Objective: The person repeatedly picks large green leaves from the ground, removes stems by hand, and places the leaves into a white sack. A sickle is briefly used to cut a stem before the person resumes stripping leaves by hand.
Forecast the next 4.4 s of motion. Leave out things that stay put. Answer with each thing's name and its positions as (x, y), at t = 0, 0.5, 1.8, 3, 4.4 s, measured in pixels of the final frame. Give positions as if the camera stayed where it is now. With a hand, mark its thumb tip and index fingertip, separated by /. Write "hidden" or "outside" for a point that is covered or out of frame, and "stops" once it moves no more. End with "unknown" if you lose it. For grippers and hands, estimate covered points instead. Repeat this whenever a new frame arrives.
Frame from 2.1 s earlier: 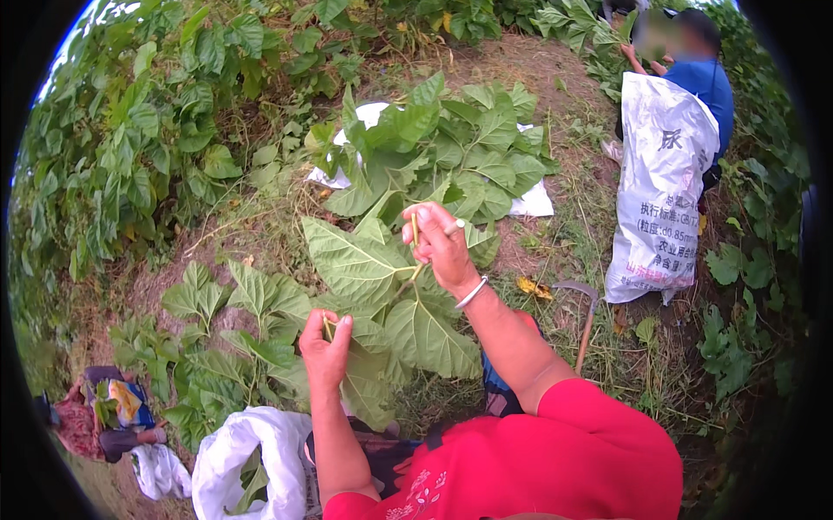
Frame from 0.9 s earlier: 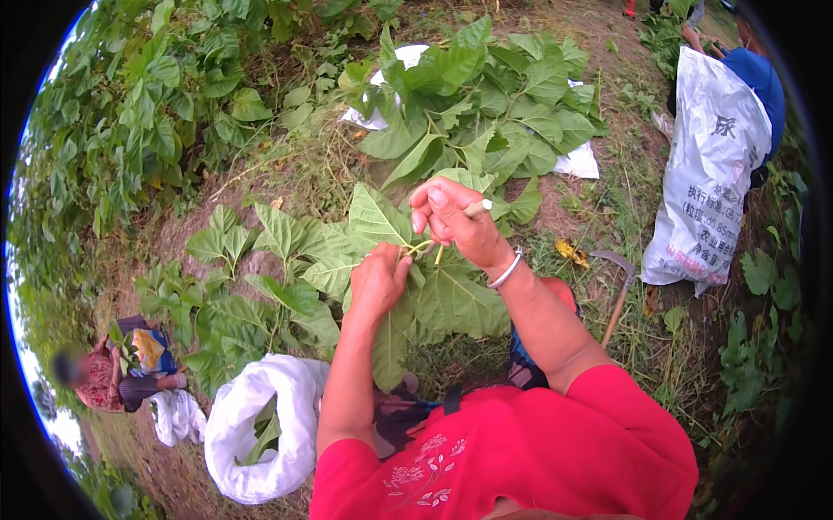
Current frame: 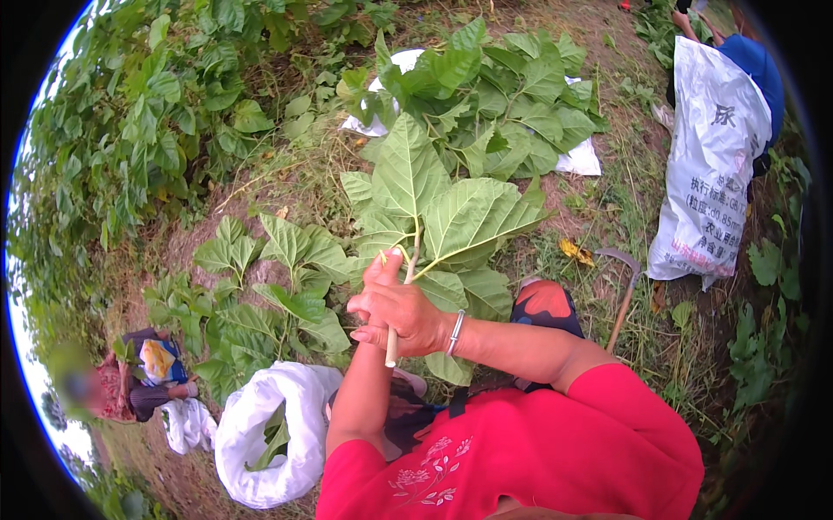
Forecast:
leafy branch with pale stem: (418, 234) (433, 269) (414, 289) (401, 264) (354, 281)
small bunch of large green leaves: (442, 357) (407, 359) (301, 462) (293, 448) (283, 449)
bunch of thin green leaf stalks: (452, 248) (461, 244) (465, 211) (465, 206) (429, 218)
left hand: (398, 259)/(398, 253) (429, 275)/(425, 281) (303, 422)/(299, 423) (267, 434)/(259, 440) (437, 264)/(424, 242)
right hand: (360, 334)/(358, 308) (459, 167)/(442, 173) (461, 147)/(443, 158) (476, 142)/(454, 157) (465, 174)/(439, 191)

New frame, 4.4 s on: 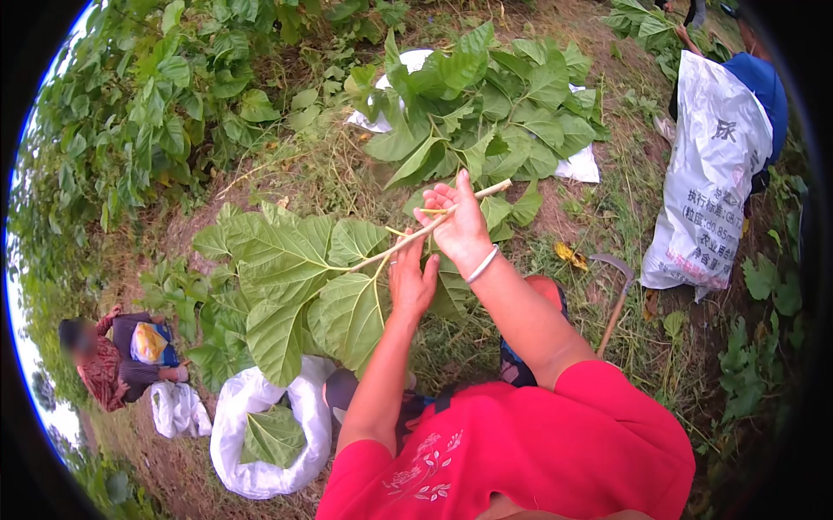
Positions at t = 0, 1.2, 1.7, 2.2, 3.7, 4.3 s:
leafy branch with pale stem: (354, 268) (407, 259) (421, 239) (411, 245) (411, 272) (425, 273)
wooden-handled sickle: (617, 307) (617, 307) (606, 333) (605, 332) (738, 295) (772, 299)
bunch of thin green leaf stalks: (431, 212) hidden hidden hidden (687, 385) (696, 408)
left hand: (436, 257)/(424, 235) (451, 266)/(443, 263) (461, 254)/(446, 240) (448, 261)/(434, 242) (466, 287)/(458, 282) (471, 292)/(468, 289)
right hand: (469, 171)/(443, 186) (573, 180)/(580, 174) (582, 365)/(591, 368) (588, 362)/(586, 371) (704, 348)/(702, 335) (729, 363)/(724, 340)

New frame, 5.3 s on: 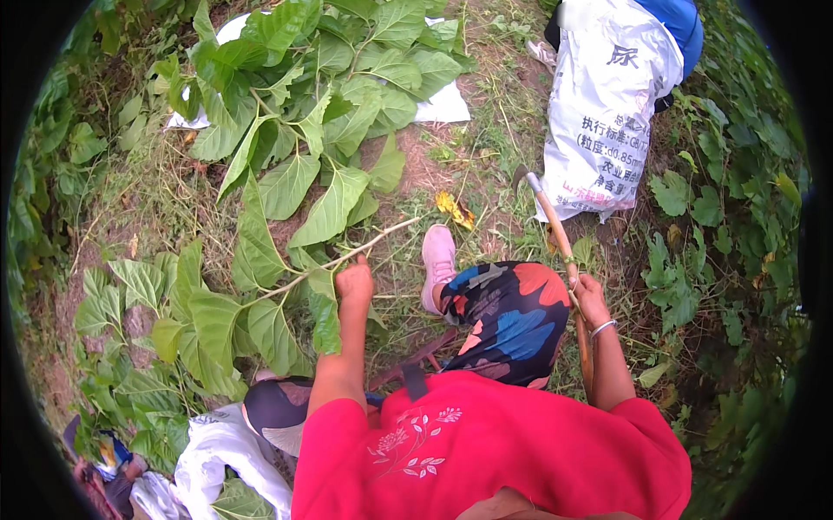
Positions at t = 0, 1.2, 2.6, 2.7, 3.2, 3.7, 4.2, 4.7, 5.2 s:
leafy branch with pale stem: (297, 278) (316, 291) (314, 289) (313, 288) (296, 289) (295, 289) (294, 298) stops
wooden-handled sickle: (565, 253) (487, 250) (447, 297) (446, 297) (468, 276) (443, 283) (431, 293) (424, 300) (427, 304)
bunch of thin green leaf stalks: (573, 289) (537, 333) (485, 360) (485, 362) (506, 351) (486, 346) (477, 351) (468, 356) (469, 360)
left hand: (363, 266)/(360, 266) (398, 281)/(394, 282) (394, 285)/(383, 281) (392, 287)/(381, 283) (376, 265)/(372, 254) (360, 283)/(350, 277) (363, 293)/(359, 291) (364, 294)/(349, 290) (360, 295)/(355, 295)
right hand: (571, 278)/(571, 285) (523, 298)/(515, 309) (473, 338)/(475, 352) (476, 341)/(477, 354) (493, 325)/(491, 337) (472, 323)/(471, 337) (462, 330)/(463, 345) (454, 338)/(454, 351) (456, 342)/(459, 355)

